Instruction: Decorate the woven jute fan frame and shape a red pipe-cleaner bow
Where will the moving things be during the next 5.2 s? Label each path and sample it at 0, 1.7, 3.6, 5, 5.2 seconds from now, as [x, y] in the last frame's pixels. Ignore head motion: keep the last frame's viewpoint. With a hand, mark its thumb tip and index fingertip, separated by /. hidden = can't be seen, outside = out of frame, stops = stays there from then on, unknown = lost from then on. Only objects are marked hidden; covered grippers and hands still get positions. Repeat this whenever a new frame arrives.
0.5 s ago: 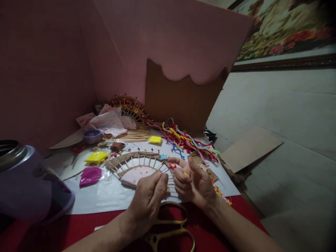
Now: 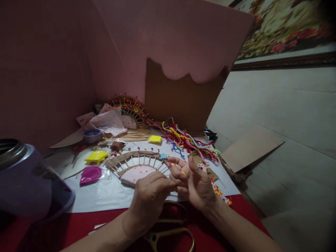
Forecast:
small yellow pipe-cleaner coil: [184, 174] [191, 166] [179, 166] [177, 170] [175, 177]
right hand: [189, 156]/[172, 161] [200, 149]/[184, 154] [179, 163]/[174, 162] [174, 174]/[175, 169] [174, 181]/[171, 178]

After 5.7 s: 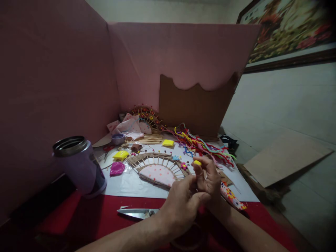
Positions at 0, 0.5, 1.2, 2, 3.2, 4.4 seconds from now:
small yellow pipe-cleaner coil: [197, 163] [192, 160] [183, 167] stops
left hand: [208, 200]/[207, 192] [186, 162]/[186, 167] [184, 168]/[183, 168] [180, 167]/[179, 167] stops
right hand: [195, 165]/[193, 160] [190, 164]/[191, 156] [184, 172]/[184, 166] [183, 174]/[182, 169] [182, 172]/[182, 169] [183, 170]/[181, 169]

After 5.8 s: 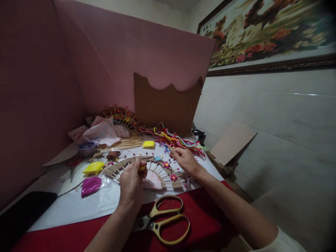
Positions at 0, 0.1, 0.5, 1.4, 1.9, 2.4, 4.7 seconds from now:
woven jute fan frame with pink dotted center and blue and pink flowers: [148, 174] [148, 174] [139, 175] [135, 172] [136, 173] [135, 175] [139, 175]
left hand: [143, 159]/[146, 164] [147, 160]/[148, 163] [141, 151]/[141, 146] [111, 141]/[112, 143] [99, 140]/[99, 142] [113, 148]/[110, 149] unknown
right hand: [171, 150]/[172, 159] [169, 153]/[171, 160] [154, 184]/[154, 179] [153, 189]/[152, 179] [154, 188]/[150, 173] [154, 192]/[150, 175] [163, 185]/[154, 172]

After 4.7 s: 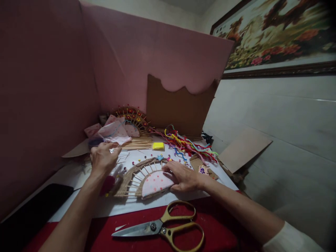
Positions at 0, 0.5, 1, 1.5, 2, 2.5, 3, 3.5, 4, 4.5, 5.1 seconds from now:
woven jute fan frame with pink dotted center and blue and pink flowers: [150, 176] [153, 175] [153, 175] [153, 175] [160, 176] [146, 177] stops
small yellow pipe-cleaner coil: hidden hidden [133, 146] [136, 149] [138, 153] [140, 156] stops
right hand: [174, 188]/[165, 174] [200, 161]/[197, 160] [218, 172]/[216, 173] [222, 175]/[219, 177] [210, 154]/[207, 157] [188, 141]/[190, 142] [188, 139]/[188, 139] [174, 134]/[176, 133] [172, 135]/[174, 133] [172, 133]/[174, 131] [172, 127]/[173, 126]

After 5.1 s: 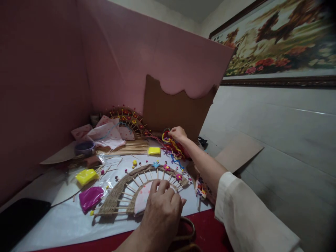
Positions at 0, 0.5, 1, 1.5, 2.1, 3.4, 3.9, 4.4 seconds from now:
red pipe cleaner: [169, 134] [176, 120] [187, 113] [180, 130] [186, 156] [183, 173] [185, 172] [184, 163]
left hand: [182, 196]/[179, 205] [182, 196]/[178, 204] [181, 196]/[178, 203] [163, 154]/[161, 145] [173, 167]/[173, 170] [167, 179]/[170, 181] [178, 169]/[179, 174] [178, 169]/[175, 170]
right hand: [169, 131]/[171, 130] [178, 114]/[176, 117] [193, 104]/[192, 107] [185, 120]/[184, 123] [191, 150]/[190, 152] [193, 153]/[193, 158] [199, 151]/[199, 157] [201, 151]/[199, 144]

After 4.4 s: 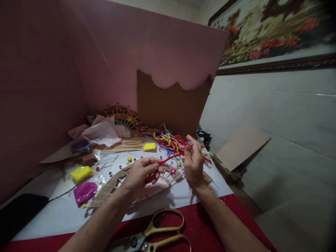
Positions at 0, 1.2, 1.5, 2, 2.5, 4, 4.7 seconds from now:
red pipe cleaner: [171, 157] [169, 153] [170, 152] [178, 159] [179, 164] [181, 171] [182, 176]
left hand: [163, 164]/[163, 164] [160, 162]/[155, 161] [160, 161]/[155, 157] [159, 164]/[161, 161] [160, 164]/[162, 165] [160, 166]/[162, 170] [163, 163]/[164, 168]
right hand: [188, 145]/[187, 138] [163, 165]/[158, 167] [161, 163]/[158, 163] [164, 159]/[163, 166] [163, 161]/[162, 168] [165, 164]/[165, 170] [168, 166]/[166, 172]

